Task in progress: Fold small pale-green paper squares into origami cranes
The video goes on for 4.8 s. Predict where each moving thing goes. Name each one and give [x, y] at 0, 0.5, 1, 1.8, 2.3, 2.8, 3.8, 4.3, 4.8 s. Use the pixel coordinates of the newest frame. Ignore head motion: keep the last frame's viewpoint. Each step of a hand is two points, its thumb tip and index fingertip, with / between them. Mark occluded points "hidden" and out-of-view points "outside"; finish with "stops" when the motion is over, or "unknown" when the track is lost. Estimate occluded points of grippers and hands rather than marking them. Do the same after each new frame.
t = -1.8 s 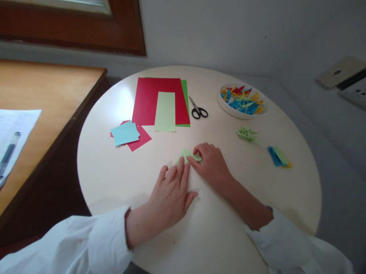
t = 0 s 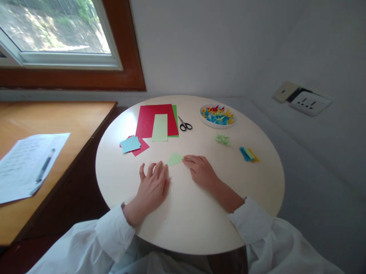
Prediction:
pale-green folded paper square: [174, 159] [175, 158] [179, 158] [180, 149] [170, 133] [170, 133] [178, 144] [181, 139] [173, 135]
black-handled scissors: [184, 124] [184, 124] [184, 124] [184, 124] [183, 124] [189, 129] [196, 141] [199, 141] [193, 143]
left hand: [167, 178]/[168, 167] [170, 162]/[169, 159] [170, 162]/[170, 159] [180, 153]/[176, 157] [174, 137]/[167, 141] [174, 137]/[171, 140] [180, 149]/[177, 151] [185, 145]/[182, 150] [181, 140]/[178, 147]
right hand: [193, 166]/[181, 163] [191, 166]/[181, 161] [187, 164]/[183, 153] [183, 153]/[181, 145] [185, 129]/[181, 129] [192, 132]/[195, 131] [185, 148]/[190, 152] [187, 146]/[191, 148] [185, 147]/[191, 156]

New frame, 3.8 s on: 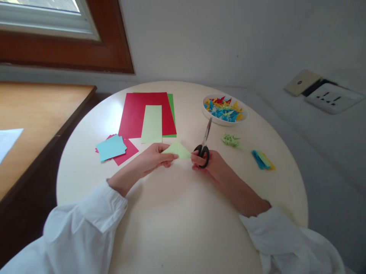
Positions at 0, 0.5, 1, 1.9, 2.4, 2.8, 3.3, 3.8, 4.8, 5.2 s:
pale-green folded paper square: [177, 150] [182, 144] [171, 138] [163, 132] stops
black-handled scissors: [203, 148] [207, 147] [200, 150] [189, 160] [188, 160] stops
left hand: [180, 157]/[175, 160] [188, 154]/[184, 160] [182, 146]/[178, 155] [175, 137]/[173, 147] [177, 140]/[175, 149] stops
right hand: [188, 158]/[193, 160] [190, 154]/[195, 155] [187, 156]/[194, 167] [183, 168]/[192, 176] [183, 169]/[193, 176] [182, 169]/[193, 176] [183, 170]/[193, 177] [183, 169]/[193, 177] stops

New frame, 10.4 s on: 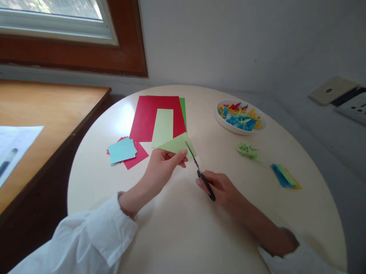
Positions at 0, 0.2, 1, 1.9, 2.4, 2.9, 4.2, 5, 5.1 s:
pale-green folded paper square: [177, 145] [177, 145] [179, 147] [179, 149] [180, 150] [180, 150] [181, 151] [179, 151] [185, 158]
black-handled scissors: [200, 170] [200, 171] [200, 170] [198, 171] [198, 171] [199, 171] [198, 171] [228, 176] [226, 188]
left hand: [188, 150]/[186, 165] [188, 151]/[186, 166] [190, 153]/[188, 167] [187, 146]/[188, 151] [186, 149]/[185, 152] [187, 148]/[185, 150] [187, 151]/[186, 152] [185, 148]/[189, 150] [189, 153]/[195, 159]
right hand: [195, 178]/[209, 191] [195, 179]/[209, 190] [195, 178]/[209, 191] [194, 180]/[209, 191] [194, 179]/[208, 192] [194, 179]/[208, 192] [194, 179]/[208, 191] [223, 181]/[233, 201] [225, 193]/[233, 212]

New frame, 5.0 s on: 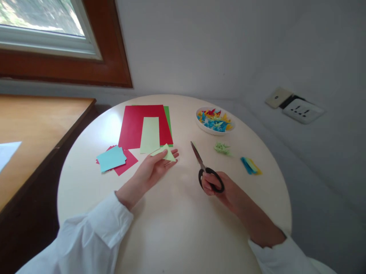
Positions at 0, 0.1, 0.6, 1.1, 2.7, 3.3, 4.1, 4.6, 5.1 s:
pale-green folded paper square: [165, 153] [170, 159] [172, 161] [171, 160] hidden [159, 148] [162, 151] [163, 151] [165, 152]
black-handled scissors: [204, 169] [204, 180] [193, 185] [195, 177] [173, 129] stops
narrow pale-green paper strip: hidden hidden hidden hidden hidden hidden [198, 147] [255, 161] [251, 161]
left hand: [170, 150]/[173, 152] [173, 154]/[178, 158] [174, 157]/[183, 159] [174, 155]/[173, 160] unknown
right hand: [201, 173]/[210, 188] [202, 182]/[210, 197] [195, 183]/[198, 197] [200, 173]/[205, 187] [175, 133]/[179, 134] [175, 131]/[173, 133] [203, 151]/[201, 154] [265, 164]/[257, 165] [260, 166]/[253, 167]

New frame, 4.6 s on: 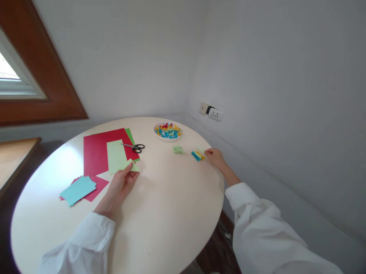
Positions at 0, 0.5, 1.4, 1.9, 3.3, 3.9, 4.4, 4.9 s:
pale-green folded paper square: [130, 165] [133, 166] [140, 170] [146, 174] [147, 173] [145, 173] [150, 178] [153, 178]
left hand: [135, 163]/[130, 165] [136, 166]/[134, 168] [138, 164]/[144, 163] [146, 167]/[151, 168] [148, 170]/[149, 173] [146, 168]/[147, 166] [146, 181]/[150, 173] [146, 185]/[152, 184]
right hand: [207, 152]/[204, 155] [205, 155]/[202, 157] [147, 166]/[143, 164] [149, 171]/[148, 171] [154, 164]/[155, 168] [154, 173]/[147, 176] [158, 176]/[155, 181] [160, 177]/[157, 180]

